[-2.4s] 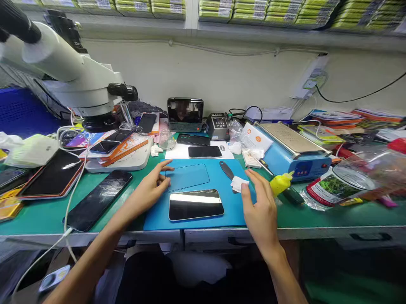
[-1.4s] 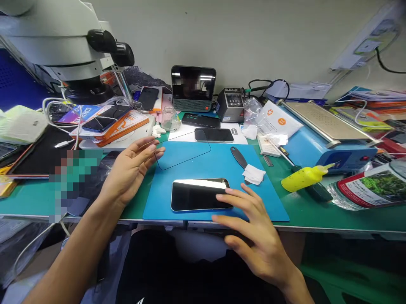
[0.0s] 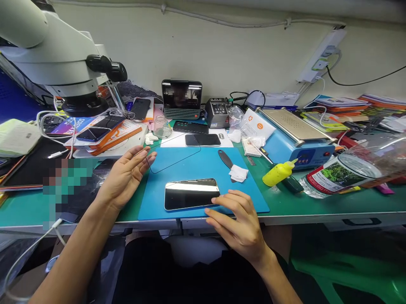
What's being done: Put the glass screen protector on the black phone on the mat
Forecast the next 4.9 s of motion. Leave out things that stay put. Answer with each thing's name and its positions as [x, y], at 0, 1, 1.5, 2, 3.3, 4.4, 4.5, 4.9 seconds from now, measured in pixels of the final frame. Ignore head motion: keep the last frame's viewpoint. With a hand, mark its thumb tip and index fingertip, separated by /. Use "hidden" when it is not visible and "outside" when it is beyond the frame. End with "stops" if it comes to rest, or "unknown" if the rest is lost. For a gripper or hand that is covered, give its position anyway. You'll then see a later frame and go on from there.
clear glass screen protector: [174, 152] [183, 193] [195, 218] [198, 204] [194, 192] stops
left hand: [145, 153]/[143, 147] [141, 180]/[124, 186] unknown
right hand: [212, 215]/[204, 210] [256, 198]/[213, 178] [248, 229]/[215, 183] [232, 211]/[216, 174] [212, 198]/[209, 175] stops

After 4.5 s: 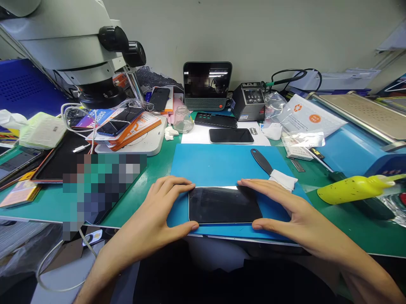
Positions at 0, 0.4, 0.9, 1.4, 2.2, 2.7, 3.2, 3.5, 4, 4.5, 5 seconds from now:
right hand: [250, 219]/[241, 183] [251, 222]/[241, 183] [249, 225]/[240, 184] [249, 225]/[240, 184] [251, 227]/[241, 185] [250, 226]/[241, 184] [251, 225]/[240, 184] [250, 225]/[239, 184] [249, 226]/[239, 183] [253, 224]/[246, 175] [262, 206]/[251, 171]

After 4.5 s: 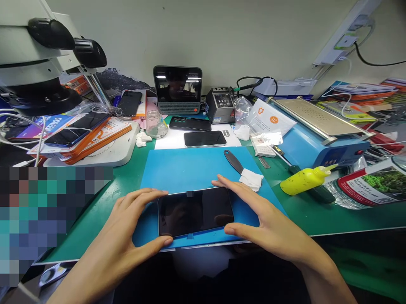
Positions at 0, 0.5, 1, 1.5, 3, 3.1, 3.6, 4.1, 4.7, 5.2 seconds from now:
left hand: [164, 228]/[163, 193] [164, 229]/[162, 195] [166, 230]/[163, 194] [166, 231]/[164, 195] [164, 224]/[161, 192] [164, 213]/[165, 191] [177, 204]/[173, 202] [179, 214]/[175, 195] [165, 224]/[168, 186] [159, 230]/[163, 177]
right hand: [222, 225]/[217, 176] [230, 205]/[221, 172] [219, 235]/[215, 182] [219, 233]/[217, 186] [218, 220]/[216, 181] [218, 220]/[217, 181] [219, 220]/[218, 181] [219, 221]/[218, 182] [221, 221]/[217, 178] [220, 213]/[214, 185]

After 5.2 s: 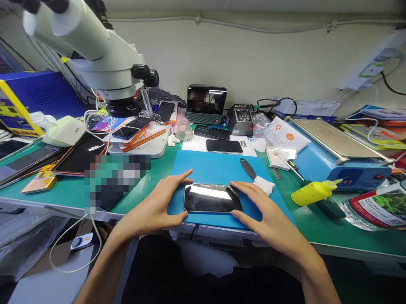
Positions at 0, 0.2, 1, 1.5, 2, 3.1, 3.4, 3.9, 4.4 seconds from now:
clear glass screen protector: [212, 198] [209, 197] [209, 197] [209, 197] [209, 197] [209, 197] [212, 196] [211, 194] [219, 203]
left hand: [184, 210]/[193, 170] [179, 206]/[191, 169] [171, 195]/[186, 167] [185, 206]/[192, 174] [185, 208]/[193, 175] [190, 202]/[192, 174] [190, 195]/[191, 170] [188, 201]/[190, 171] [183, 209]/[177, 183]
right hand: [234, 207]/[231, 184] [215, 205]/[209, 194] [197, 211]/[188, 199] [195, 209]/[188, 200] [197, 208]/[192, 201] [200, 208]/[198, 196] [222, 195]/[223, 170] [228, 204]/[224, 177] [233, 209]/[228, 180]

